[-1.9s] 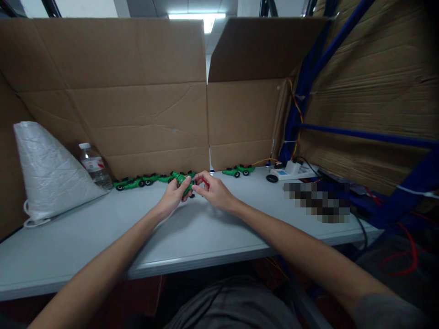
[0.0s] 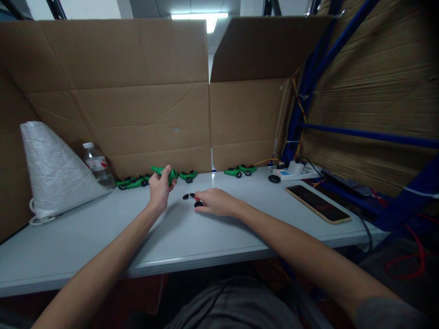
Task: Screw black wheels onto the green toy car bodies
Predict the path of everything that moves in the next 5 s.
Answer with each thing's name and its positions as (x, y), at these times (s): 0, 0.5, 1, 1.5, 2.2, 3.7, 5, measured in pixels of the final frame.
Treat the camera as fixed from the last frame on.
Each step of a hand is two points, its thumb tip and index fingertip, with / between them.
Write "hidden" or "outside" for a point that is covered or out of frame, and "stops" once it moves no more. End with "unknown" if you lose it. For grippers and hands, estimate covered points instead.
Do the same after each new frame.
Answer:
green toy car body: (163, 174) (175, 177) (183, 185) (184, 185) (184, 186) (187, 193) (187, 190)
small red screwdriver: (198, 197) (199, 185) (196, 186) (197, 185) (197, 187) hidden hidden
left hand: (171, 167)/(170, 178) (183, 170)/(180, 182) (188, 174)/(184, 191) (188, 174)/(186, 190) (189, 176)/(185, 190) (195, 183)/(189, 199) (195, 181)/(187, 192)
right hand: (197, 210)/(198, 204) (197, 189)/(199, 193) (195, 189)/(194, 193) (196, 187)/(196, 188) (196, 189)/(196, 190) (192, 196)/(201, 200) (193, 194)/(200, 197)

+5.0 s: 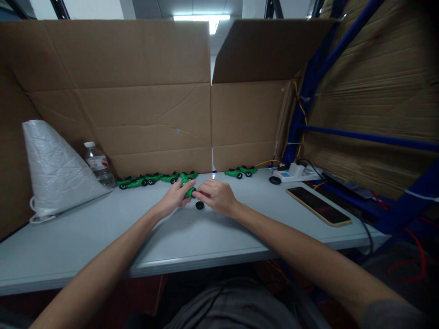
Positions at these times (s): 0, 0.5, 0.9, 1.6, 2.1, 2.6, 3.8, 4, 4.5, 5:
left hand: (197, 181)/(188, 192) (198, 182)/(189, 193) (197, 184)/(189, 197) (196, 183)/(190, 198) (197, 186)/(189, 198) (197, 185)/(189, 195) (198, 190)/(189, 199) (198, 191)/(189, 201) (198, 184)/(189, 193) (198, 189)/(190, 198)
right hand: (194, 194)/(201, 198) (195, 195)/(202, 199) (193, 196)/(202, 200) (193, 196)/(202, 201) (193, 199)/(201, 202) (193, 198)/(201, 200) (194, 202)/(203, 201) (194, 204)/(202, 202) (195, 197)/(203, 197) (193, 203)/(203, 200)

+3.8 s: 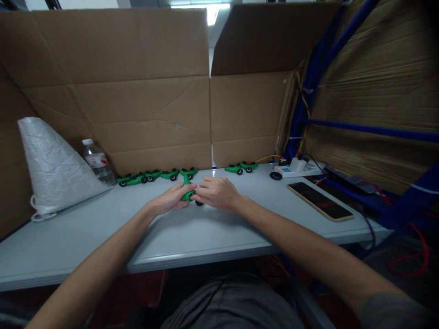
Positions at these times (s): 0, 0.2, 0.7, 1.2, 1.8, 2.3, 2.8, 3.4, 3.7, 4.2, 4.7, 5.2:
green toy car body: (187, 191) (187, 190) (187, 187) (186, 189) (188, 187) (187, 188) (186, 190) (185, 190) (185, 189) (185, 182) (187, 185) (185, 186)
left hand: (197, 186)/(188, 196) (197, 187)/(188, 198) (196, 180)/(188, 190) (197, 186)/(189, 195) (200, 187)/(190, 192) (197, 181)/(189, 191) (197, 185)/(188, 194) (196, 186)/(186, 199) (195, 182)/(188, 193) (191, 173)/(188, 189) (196, 178)/(189, 190) (198, 184)/(186, 191)
right hand: (193, 198)/(202, 197) (193, 200)/(201, 198) (194, 193)/(202, 193) (192, 199)/(202, 196) (194, 196)/(202, 194) (193, 195)/(202, 193) (192, 198)/(202, 196) (192, 200)/(201, 197) (191, 196)/(201, 194) (195, 188)/(202, 189) (194, 191)/(201, 193) (190, 196)/(199, 197)

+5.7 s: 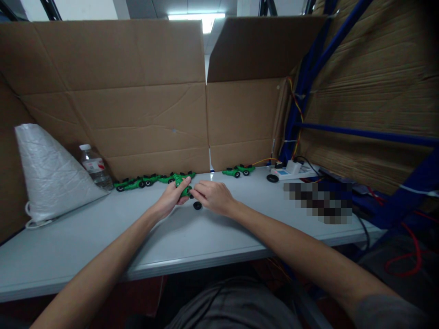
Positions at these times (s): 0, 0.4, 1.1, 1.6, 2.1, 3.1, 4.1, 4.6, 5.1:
right hand: (192, 192)/(198, 195) (193, 192)/(199, 197) (190, 199)/(197, 200) (192, 195)/(196, 197) (191, 196)/(195, 198) (193, 188)/(197, 190) (197, 186)/(197, 188) (197, 189)/(196, 190) (200, 186)/(194, 183)

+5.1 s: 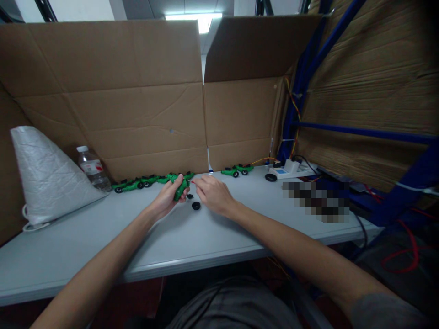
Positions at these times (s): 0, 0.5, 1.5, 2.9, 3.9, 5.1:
small red screwdriver: (194, 184) (194, 184) (195, 185) (194, 193) stops
left hand: (184, 175)/(185, 188) (187, 178)/(187, 189) (193, 184)/(191, 188) (195, 198)/(188, 195) stops
right hand: (198, 187)/(193, 184) (199, 189)/(194, 187) (193, 189)/(194, 192) (191, 196)/(199, 203) stops

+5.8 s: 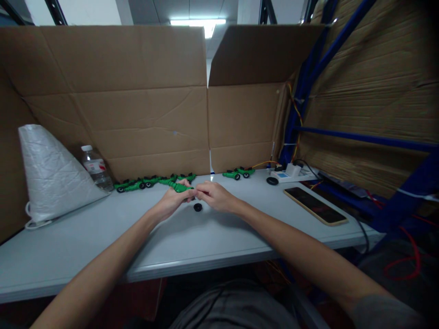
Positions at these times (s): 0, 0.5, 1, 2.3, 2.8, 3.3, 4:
green toy car body: (179, 187) (179, 187) (181, 188) (176, 180) (181, 184) (182, 196) (184, 216)
small red screwdriver: (198, 190) (203, 189) (202, 186) (202, 195) (208, 186) (216, 194) (216, 194)
left hand: (197, 193)/(189, 191) (190, 181)/(188, 189) (194, 183)/(193, 189) (186, 178)/(178, 183) (188, 186)/(187, 181) unknown
right hand: (194, 194)/(196, 201) (192, 194)/(195, 190) (192, 192)/(193, 192) (201, 201)/(204, 203) (207, 189)/(208, 191) (222, 190)/(219, 187) (221, 188)/(219, 187)

